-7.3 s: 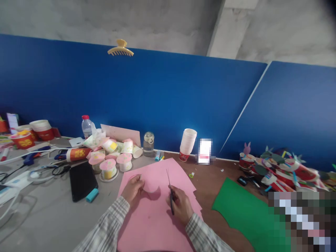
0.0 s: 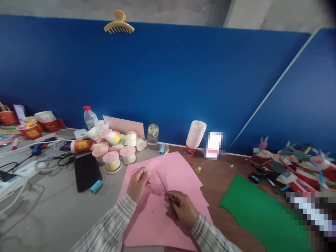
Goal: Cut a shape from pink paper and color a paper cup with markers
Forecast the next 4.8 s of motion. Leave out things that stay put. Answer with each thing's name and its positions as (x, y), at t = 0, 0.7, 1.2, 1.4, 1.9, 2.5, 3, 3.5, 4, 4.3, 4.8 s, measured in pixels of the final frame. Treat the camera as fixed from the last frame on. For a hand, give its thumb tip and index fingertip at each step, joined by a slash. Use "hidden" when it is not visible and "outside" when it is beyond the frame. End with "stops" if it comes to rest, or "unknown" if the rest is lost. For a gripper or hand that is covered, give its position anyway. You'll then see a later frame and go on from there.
pink paper circle: (155, 172) (148, 166) (158, 176) (158, 177) (160, 179) (169, 180) (166, 185) (157, 177) (148, 173) (144, 171) (148, 176)
black-handled scissors: hidden (179, 184) (173, 176) (171, 182) (171, 186) (168, 182) stops
white paper cup: (198, 130) (198, 130) (198, 130) (198, 130) (198, 130) (198, 130) (198, 130) (198, 130) (196, 128) (196, 127) (201, 118)
left hand: (150, 172)/(149, 177) (142, 167)/(144, 165) (151, 173)/(149, 178) unknown

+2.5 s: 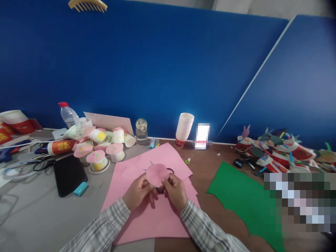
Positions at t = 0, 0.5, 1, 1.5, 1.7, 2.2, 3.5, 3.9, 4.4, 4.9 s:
pink paper circle: (157, 175) (154, 181) (145, 174) (135, 171) (130, 169) (135, 173) stops
black-handled scissors: (167, 173) (167, 173) (167, 173) (167, 173) (167, 173) (167, 173) (167, 173) (161, 181) (160, 170) (163, 175)
white paper cup: (186, 121) (186, 121) (186, 121) (184, 121) (184, 120) (188, 111) (152, 195) (149, 185) (153, 188) (152, 188)
left hand: (155, 186)/(156, 182) (157, 186)/(157, 200) (150, 178)/(145, 193) unknown
right hand: (162, 180)/(163, 184) (159, 180)/(156, 183) (180, 149)/(176, 149) (187, 123)/(186, 122) (186, 119)/(188, 116) (189, 108)/(191, 107) (172, 174)/(168, 171) (163, 177)/(158, 170) (163, 173)/(164, 173) (163, 179)/(164, 175)

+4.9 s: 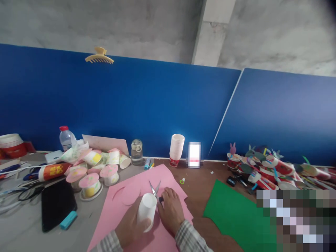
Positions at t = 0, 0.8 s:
black-handled scissors: (157, 197) (159, 214)
right hand: (158, 202)/(159, 198) (158, 217)/(161, 208)

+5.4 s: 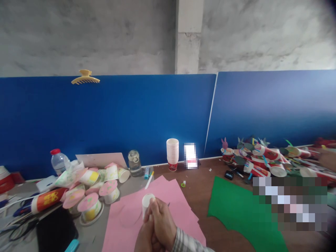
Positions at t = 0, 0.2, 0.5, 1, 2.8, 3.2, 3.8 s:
white and yellow marker: hidden (157, 213) (150, 225) (132, 202) (162, 181) (161, 183) (164, 184)
right hand: (154, 195)/(149, 215) (157, 189)/(152, 206) (168, 182)/(159, 186) (156, 194)/(153, 196) (167, 185)/(169, 186) (169, 180)/(165, 181) (166, 185)/(165, 184)

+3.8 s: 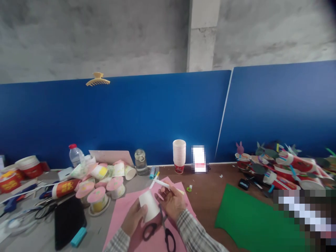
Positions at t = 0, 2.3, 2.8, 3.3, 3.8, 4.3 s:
white and yellow marker: (167, 186) (167, 190) (166, 193) (166, 206) stops
right hand: (170, 187)/(168, 185) (169, 188)/(165, 188) (164, 191)/(161, 189) (156, 201)/(153, 200) (156, 201)/(153, 200) (156, 203)/(153, 203)

